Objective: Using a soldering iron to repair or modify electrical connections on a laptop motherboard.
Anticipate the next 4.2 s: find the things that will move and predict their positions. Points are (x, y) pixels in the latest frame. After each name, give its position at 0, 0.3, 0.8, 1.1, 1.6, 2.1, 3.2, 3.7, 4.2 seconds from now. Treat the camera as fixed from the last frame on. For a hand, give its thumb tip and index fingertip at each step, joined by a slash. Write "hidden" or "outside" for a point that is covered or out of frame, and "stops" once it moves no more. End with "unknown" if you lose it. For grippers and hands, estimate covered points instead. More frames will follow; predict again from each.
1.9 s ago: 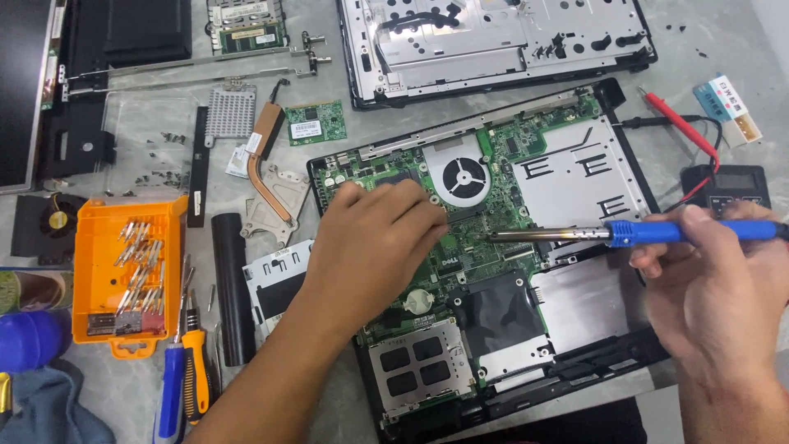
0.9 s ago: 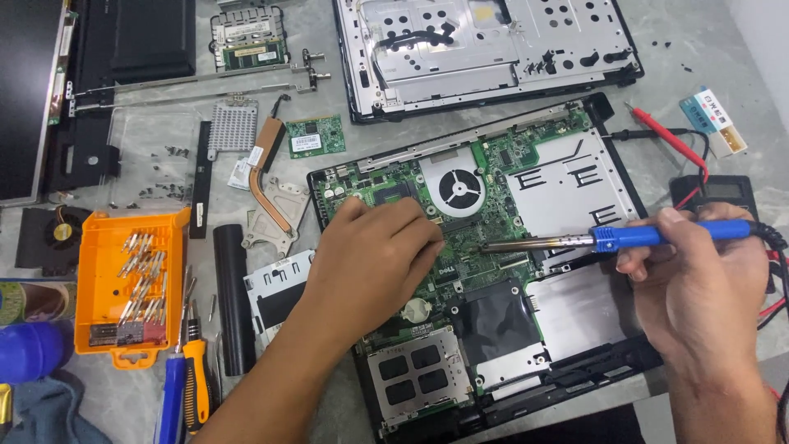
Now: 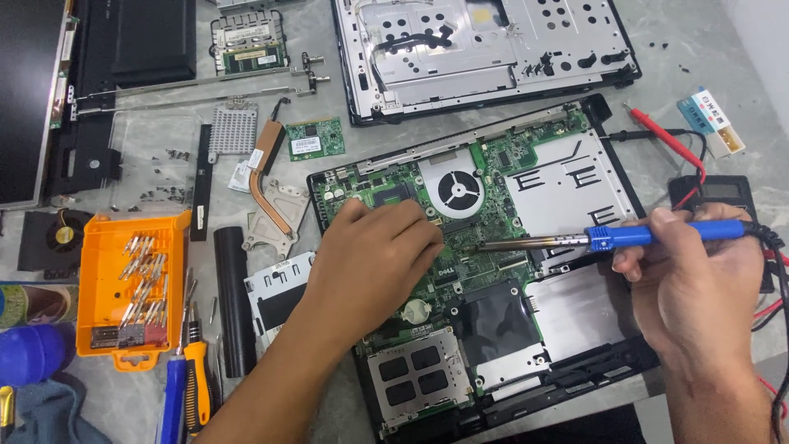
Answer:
right hand: (655, 211)/(699, 216) (656, 213)/(698, 215) (659, 216)/(701, 218) (657, 222)/(705, 219) (659, 224)/(709, 223) (663, 224)/(715, 228) (654, 220)/(696, 223) (660, 221)/(700, 222) (665, 219)/(704, 224)

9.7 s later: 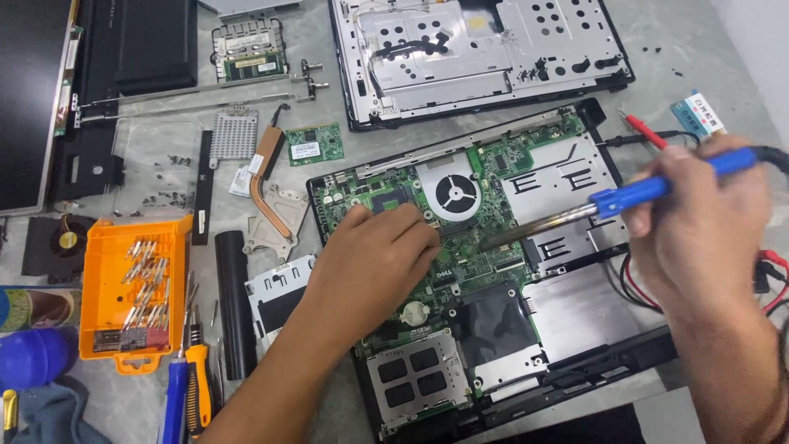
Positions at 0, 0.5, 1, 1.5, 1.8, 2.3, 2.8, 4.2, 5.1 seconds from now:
blue-handled soldering iron: (616, 200) (657, 206) (633, 261) (619, 254) (615, 252) (613, 248) (615, 248) (610, 247) (608, 246)
right hand: (667, 149)/(704, 153) (734, 175)/(728, 208) (695, 249)/(713, 261) (674, 237)/(690, 255) (672, 228)/(683, 255) (666, 224)/(681, 257) (670, 225)/(681, 254) (660, 223)/(678, 255) (659, 218)/(678, 252)

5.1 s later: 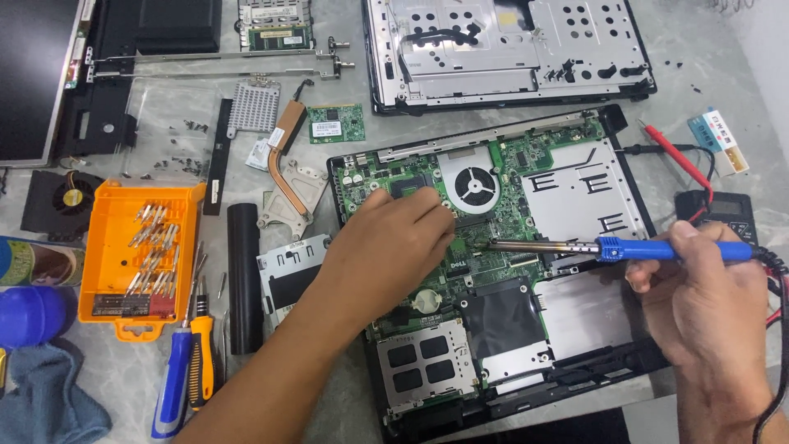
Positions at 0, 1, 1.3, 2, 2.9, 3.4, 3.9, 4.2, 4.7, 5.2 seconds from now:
right hand: (675, 225)/(691, 259) (679, 217)/(686, 248) (677, 213)/(682, 240) (676, 212)/(680, 240) (691, 209)/(696, 245) (688, 210)/(693, 243) (691, 207)/(703, 238) (689, 208)/(699, 243) stops

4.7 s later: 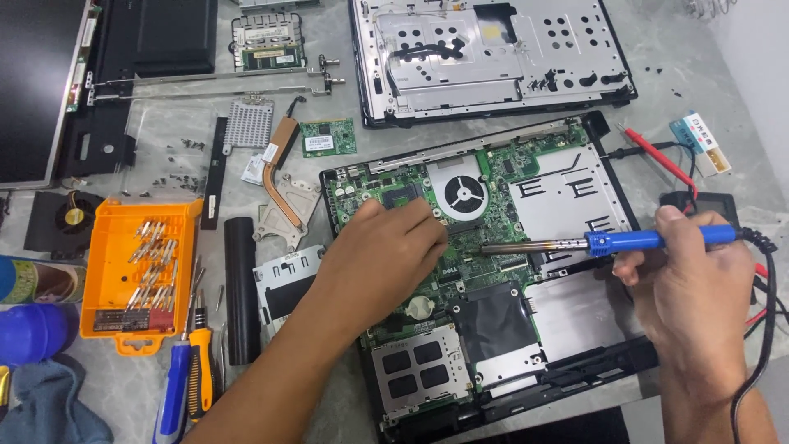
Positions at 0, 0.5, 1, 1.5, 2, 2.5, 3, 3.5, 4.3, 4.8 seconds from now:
right hand: (666, 206)/(680, 243) (667, 209)/(680, 248) (686, 209)/(696, 247) (665, 210)/(680, 244) (665, 210)/(678, 245) (668, 210)/(682, 247) (669, 218)/(677, 245) (666, 220)/(680, 252) (676, 220)/(692, 250) (677, 219)/(687, 244)

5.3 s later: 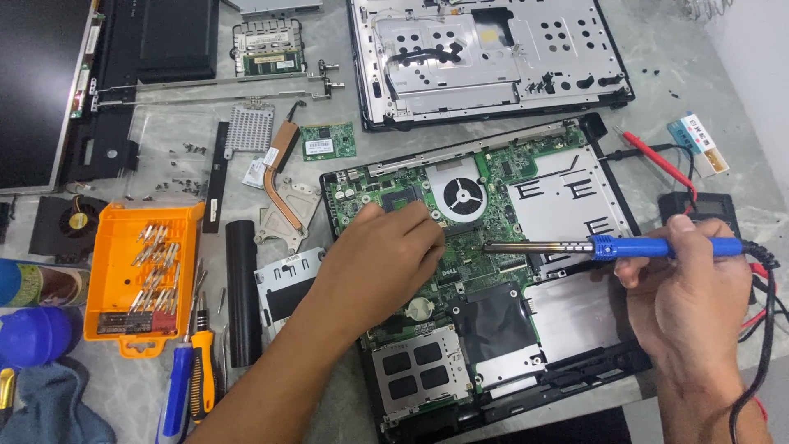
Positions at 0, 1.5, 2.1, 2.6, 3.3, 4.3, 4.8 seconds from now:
blue-handled soldering iron: (615, 248) (628, 235) (740, 273) (771, 295) (648, 231) (617, 239) (614, 237)
small blue spool of solder wire: hidden hidden hidden hidden (406, 366) (433, 257) (432, 258)
left hand: (437, 246)/(432, 249) (460, 224)/(450, 218) (541, 437)/outside outside (428, 336)/(436, 325) (451, 254)/(446, 257) (447, 254)/(444, 259)
right hand: (675, 218)/(685, 245) (695, 222)/(696, 235) outside outside (686, 221)/(706, 232) (649, 222)/(672, 228) (641, 219)/(665, 228)

